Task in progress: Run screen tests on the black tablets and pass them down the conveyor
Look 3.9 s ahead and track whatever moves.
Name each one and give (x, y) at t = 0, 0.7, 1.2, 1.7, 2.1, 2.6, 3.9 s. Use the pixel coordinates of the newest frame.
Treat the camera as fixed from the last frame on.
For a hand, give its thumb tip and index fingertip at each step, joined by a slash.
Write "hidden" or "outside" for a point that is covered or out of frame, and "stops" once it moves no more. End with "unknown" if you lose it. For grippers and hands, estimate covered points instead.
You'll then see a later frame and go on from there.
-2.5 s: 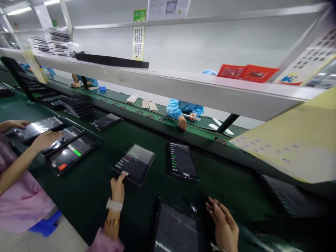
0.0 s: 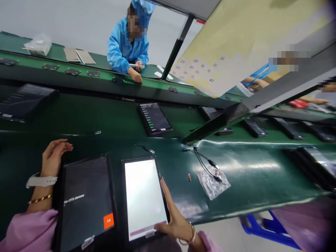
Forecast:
right hand: (154, 224)/(162, 183) (161, 190)/(162, 174) (160, 191)/(161, 174) (159, 192)/(161, 174) (159, 193)/(162, 174) (157, 195)/(161, 175) (156, 196)/(160, 176)

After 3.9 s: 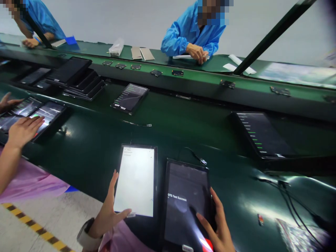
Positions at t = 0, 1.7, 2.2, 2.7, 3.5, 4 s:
black tablet: (187, 208) (188, 209) (192, 202) (207, 175) (272, 127) (272, 127)
short black adapter cable: (196, 155) hidden (214, 135) (207, 217) (222, 169) (225, 170)
right hand: (201, 211)/(212, 192) (181, 148)/(178, 157) (216, 139)/(208, 147) (187, 217)/(180, 219) (201, 152)/(194, 152) (202, 151)/(193, 150)

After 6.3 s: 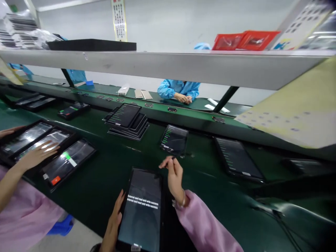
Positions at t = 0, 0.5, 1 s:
black tablet: (143, 209) (168, 208) (196, 208)
short black adapter cable: (176, 157) (267, 218) (271, 207)
right hand: (171, 159)/(165, 164) (251, 192)/(239, 194) (252, 192)/(241, 193)

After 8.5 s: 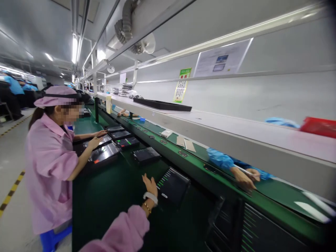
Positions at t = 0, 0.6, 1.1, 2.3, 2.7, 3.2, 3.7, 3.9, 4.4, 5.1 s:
black tablet: (146, 155) (149, 156) outside outside outside outside outside outside stops
short black adapter cable: hidden outside outside (185, 240) outside outside outside outside outside outside
left hand: (151, 177)/(147, 173) (144, 160)/(143, 162) (105, 147)/(110, 154) unknown
right hand: (149, 222)/(152, 215) outside (199, 251)/(190, 249) (181, 248)/outside outside outside outside outside outside outside

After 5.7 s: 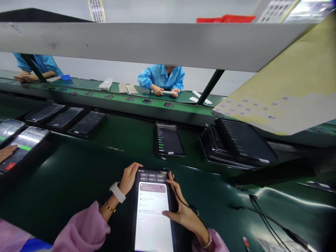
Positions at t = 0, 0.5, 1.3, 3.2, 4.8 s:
black tablet: (154, 212) (154, 210) (153, 214) (154, 196) (158, 135)
short black adapter cable: (185, 202) (182, 231) (183, 217) (178, 145) (197, 182)
left hand: (137, 164)/(142, 169) (138, 163)/(142, 169) (139, 164)/(143, 169) (145, 226)/(131, 196) (149, 130)/(145, 120)
right hand: (164, 210)/(166, 182) (154, 221)/(156, 197) (156, 231)/(162, 190) (173, 138)/(168, 143) (192, 180)/(183, 179)

